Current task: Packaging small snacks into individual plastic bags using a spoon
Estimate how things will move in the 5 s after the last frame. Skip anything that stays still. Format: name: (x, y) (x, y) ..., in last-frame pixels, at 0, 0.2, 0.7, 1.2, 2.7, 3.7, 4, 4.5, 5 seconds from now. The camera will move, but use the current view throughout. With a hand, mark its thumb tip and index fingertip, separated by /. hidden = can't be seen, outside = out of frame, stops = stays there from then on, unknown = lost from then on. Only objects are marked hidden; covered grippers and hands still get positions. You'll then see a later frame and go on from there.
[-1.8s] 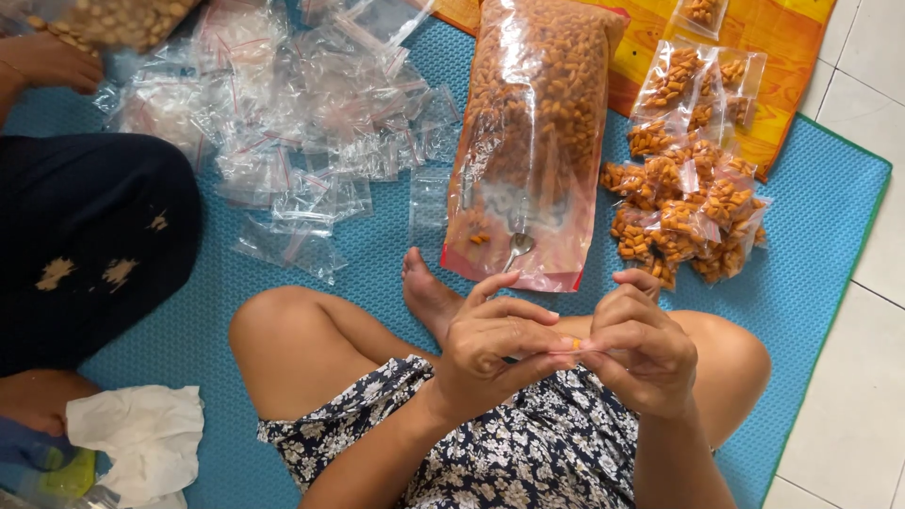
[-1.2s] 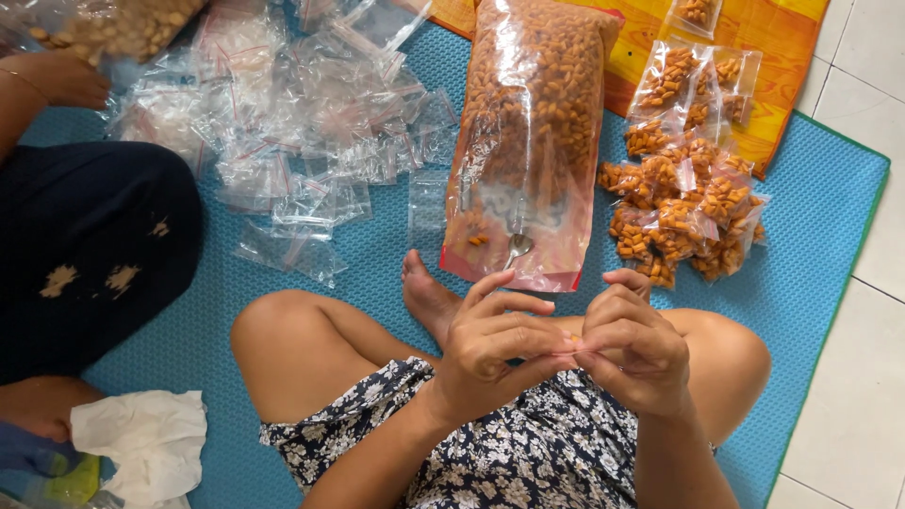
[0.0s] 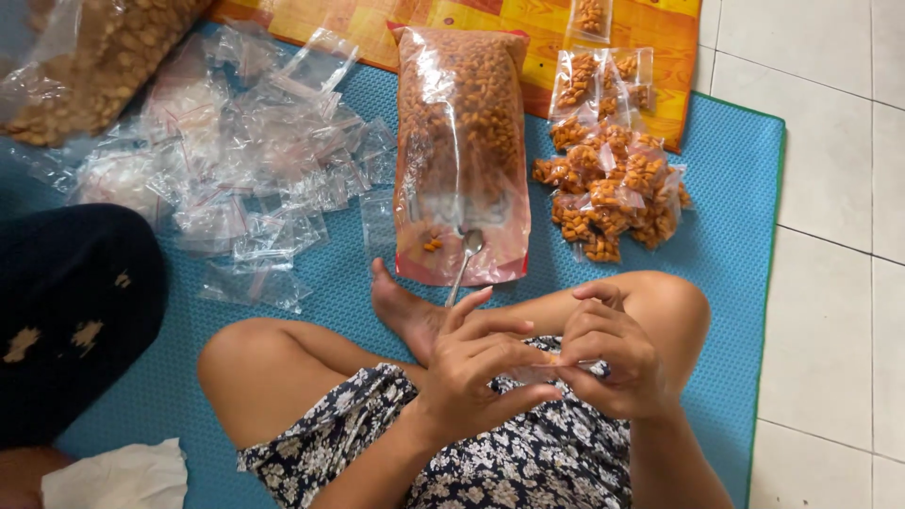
small clear zip bag of orange snacks: (549, 368) (564, 401) (639, 413) (714, 287) (656, 294) (603, 210) stops
small clear zip bag: (277, 290) (277, 290) (277, 290) (277, 290) (277, 290) (277, 290) (277, 290) (277, 290) (297, 266)
left hand: (562, 390)/(545, 361) (564, 409)/(557, 399) (657, 435)/(632, 435) (731, 303)/(722, 300) (670, 306)/(658, 274) (396, 399)/(393, 397) (372, 331)/(365, 325) (300, 270)/(302, 260) (312, 270)/(305, 258)
right hand: (555, 363)/(560, 368) (567, 400)/(575, 411) (644, 418)/(648, 414) (731, 288)/(726, 281) (745, 307)/(705, 283) (611, 205)/(617, 196) (629, 183)/(649, 182) (583, 256)/(584, 243) (585, 259)/(581, 246)

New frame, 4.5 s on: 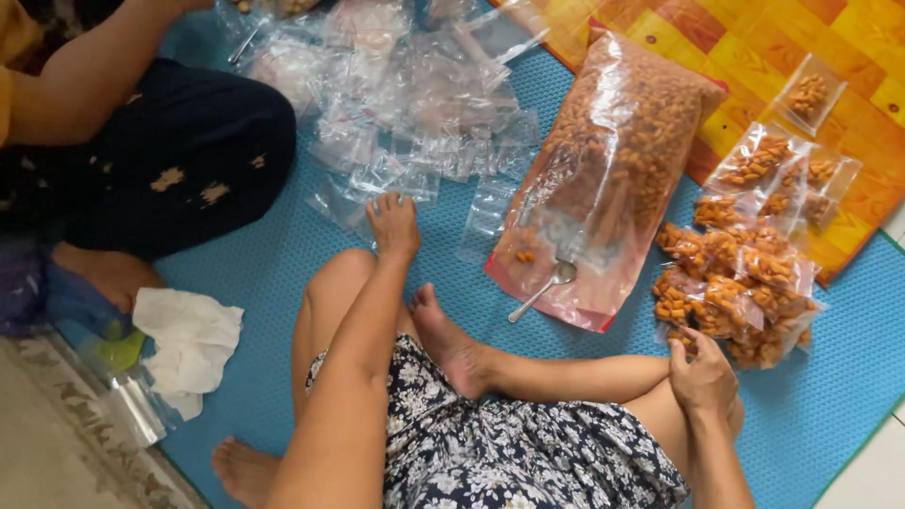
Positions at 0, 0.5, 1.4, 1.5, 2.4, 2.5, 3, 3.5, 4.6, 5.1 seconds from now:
small clear zip bag: (373, 226) (410, 215) (590, 340) (585, 335) (544, 318) (547, 318) (548, 316) (539, 311) (534, 326) (512, 289)
left hand: (405, 215)/(410, 207) (416, 222)/(416, 209) (572, 361)/(579, 315) (568, 355)/(573, 318) (544, 329)/(534, 321) (545, 333)/(536, 322) (549, 329)/(546, 316) (544, 326)/(545, 310) (543, 365)/(565, 299) (539, 307)/(528, 272)
right hand: (677, 341)/(684, 328) (677, 344)/(680, 329) (592, 348)/(605, 324) (578, 347)/(591, 320) (596, 332)/(612, 311) (611, 333)/(628, 314) (601, 344)/(612, 315) (551, 329)/(552, 320) (558, 340)/(539, 344) (532, 307)/(531, 307)

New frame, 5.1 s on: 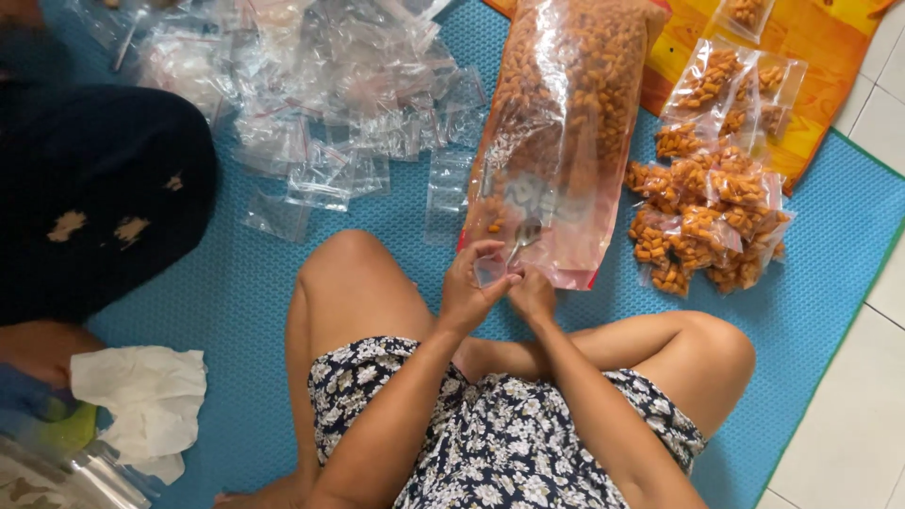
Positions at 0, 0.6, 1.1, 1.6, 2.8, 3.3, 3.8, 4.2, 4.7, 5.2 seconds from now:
small clear zip bag: (491, 270) (484, 265) (490, 267) (480, 263) (517, 265) (521, 249) (525, 240) (535, 245) (533, 240) (510, 273)
metal spoon: (520, 249) (552, 226) (548, 227) (544, 228) (541, 223) (570, 258) (571, 262) (558, 255) (585, 261) (534, 230)
left hand: (521, 281)/(503, 247) (516, 271)/(494, 239) (520, 272)/(499, 242) (509, 267)/(487, 238) (531, 279)/(517, 243) (537, 263)/(529, 226) (541, 247)/(538, 214) (543, 247)/(544, 219) (540, 249)/(530, 226) (533, 283)/(522, 251)
right hand: (512, 278)/(511, 278) (549, 250)/(557, 237) (536, 232)/(539, 216) (537, 244)/(548, 225) (549, 235)/(533, 242) (591, 277)/(582, 266) (599, 280)/(588, 268) (560, 273)/(557, 268) (596, 298)/(587, 266) (518, 248)/(516, 227)

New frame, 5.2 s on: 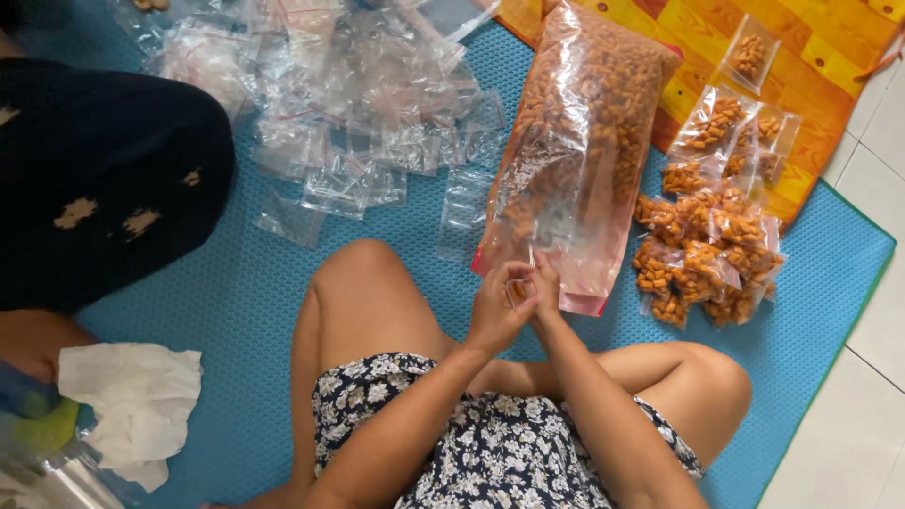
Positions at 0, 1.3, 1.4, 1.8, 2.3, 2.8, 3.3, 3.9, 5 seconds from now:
small clear zip bag: (518, 290) (522, 263) (523, 265) (528, 270) (521, 266) (515, 266) (514, 264) (534, 274) (537, 272)
metal spoon: (536, 249) (572, 291) (572, 298) (563, 286) (573, 277) (534, 243) (542, 260) (566, 293) (560, 270)
left hand: (540, 301)/(531, 269) (530, 272)/(530, 241) (530, 269)/(534, 242) (532, 282)/(542, 250) (532, 280)/(530, 246) (523, 276)/(515, 245) (524, 267)/(523, 246) (532, 278)/(543, 246) (547, 292)/(557, 256)
right hand: (519, 266)/(518, 245) (591, 317)/(581, 294) (594, 322)/(580, 299) (576, 305)/(559, 286) (583, 321)/(573, 287) (524, 259)/(525, 242) (552, 275)/(549, 255) (590, 318)/(568, 299) (567, 334)/(560, 287)

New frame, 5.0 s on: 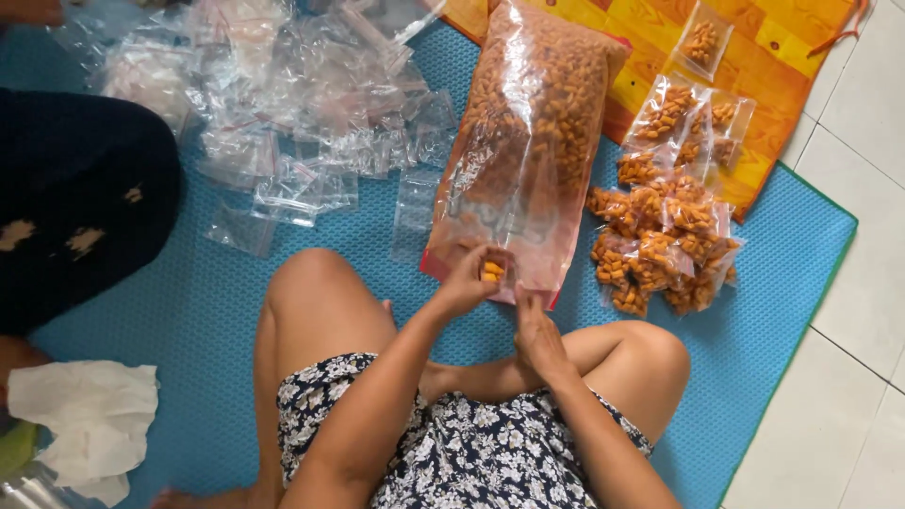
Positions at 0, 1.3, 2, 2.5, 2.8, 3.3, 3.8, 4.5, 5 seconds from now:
small clear zip bag: (492, 271) (557, 277) (511, 305) (519, 308) (535, 313) (543, 330) (549, 332) stops
metal spoon: (512, 269) (481, 275) stops
left hand: (503, 291)/(511, 254) (470, 279)/(492, 234) (522, 322)/(521, 293) (531, 334)/(530, 299) (533, 315)/(537, 305) (536, 327)/(536, 318) (539, 333)/(539, 322) (546, 337)/(548, 325) (549, 340)/(551, 330)
right hand: (526, 331)/(518, 285) (534, 293)/(541, 293) (533, 307)/(546, 269) (548, 309)/(554, 304) (545, 329)/(560, 305) (561, 340)/(573, 329) (571, 337)/(582, 335) (565, 339)/(574, 335) (559, 340)/(564, 332)

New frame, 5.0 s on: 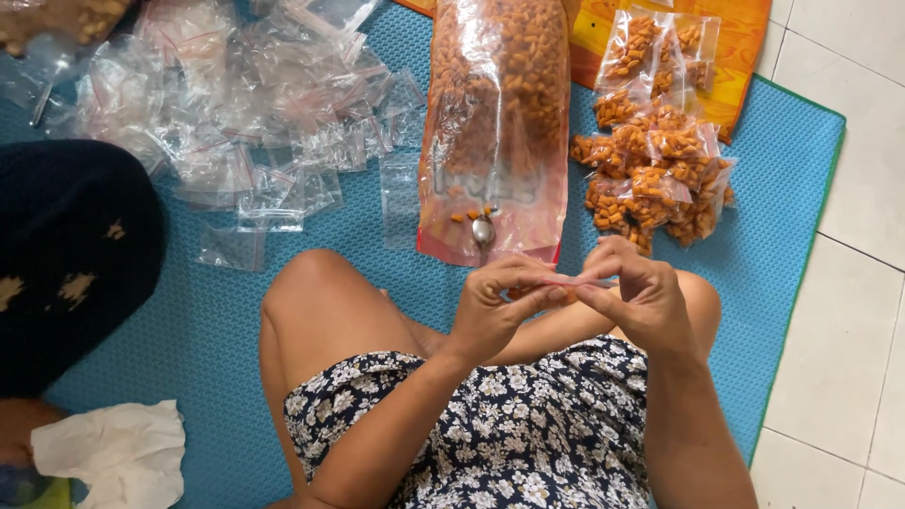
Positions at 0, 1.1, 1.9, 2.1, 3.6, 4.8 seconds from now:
small clear zip bag: (564, 290) (566, 290) (564, 289) (564, 289) (541, 276) (541, 254)
left hand: (564, 293)/(564, 282) (569, 295)/(566, 286) (562, 293)/(563, 284) (564, 296)/(564, 285) (517, 251)/(537, 247) (543, 270)/(533, 243)
right hand: (574, 293)/(578, 284) (578, 300)/(575, 280) (566, 293)/(567, 282) (566, 291)/(571, 288) (582, 254)/(581, 257) (541, 266)/(545, 256)

